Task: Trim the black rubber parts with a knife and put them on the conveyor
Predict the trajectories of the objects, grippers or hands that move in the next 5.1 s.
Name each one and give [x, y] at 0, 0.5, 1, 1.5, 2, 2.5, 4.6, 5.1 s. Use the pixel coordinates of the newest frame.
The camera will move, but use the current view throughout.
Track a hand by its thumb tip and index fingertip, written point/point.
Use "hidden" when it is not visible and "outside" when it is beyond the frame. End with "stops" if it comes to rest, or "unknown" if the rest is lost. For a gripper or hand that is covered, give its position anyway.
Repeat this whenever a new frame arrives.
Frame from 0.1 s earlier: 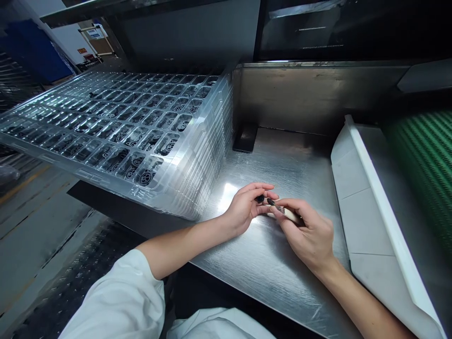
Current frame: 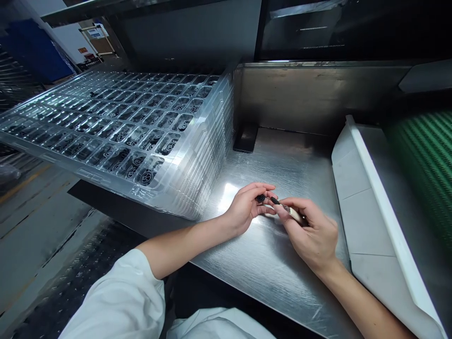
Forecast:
small knife with cream handle: [290, 212] [301, 209] [298, 210] [301, 208] [296, 204] [304, 204] hidden [290, 186]
small black rubber part: [261, 199] [281, 197] [277, 196] [272, 199] [282, 199] [284, 200] hidden [271, 182]
left hand: [268, 189]/[273, 189] [282, 192]/[285, 194] [281, 192]/[286, 194] [281, 190]/[287, 195] [288, 193]/[289, 188] [287, 196]/[290, 193] unknown
right hand: [280, 206]/[280, 205] [285, 202]/[287, 204] [284, 202]/[283, 201] [286, 201]/[284, 200] [283, 200]/[281, 199] [288, 199]/[283, 206] unknown

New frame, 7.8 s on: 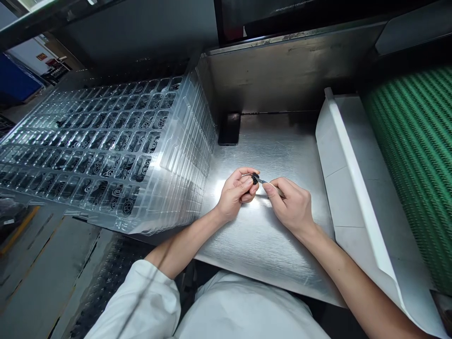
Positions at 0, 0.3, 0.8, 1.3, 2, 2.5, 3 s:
small knife with cream handle: [271, 187] [271, 187] [270, 186] [270, 187] [278, 190] [285, 191] [282, 190]
small black rubber part: [255, 178] [256, 178] [255, 178] [256, 177] [262, 186] hidden hidden
left hand: [257, 180]/[257, 174] [257, 180]/[258, 174] [257, 179]/[257, 173] [256, 179]/[257, 173] [270, 191]/[263, 185] [268, 191]/[265, 188] [268, 196]/[261, 203]

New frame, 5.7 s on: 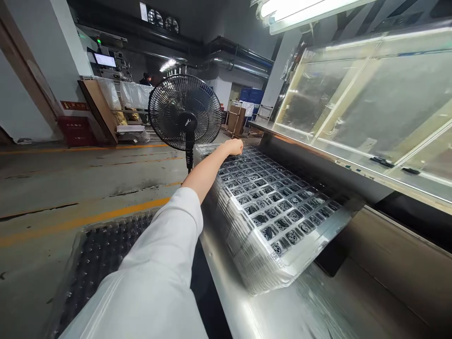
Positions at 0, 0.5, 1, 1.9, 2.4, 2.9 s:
left hand: [239, 155]/[240, 155] [242, 154]/[243, 152] [249, 155]/[252, 153] unknown

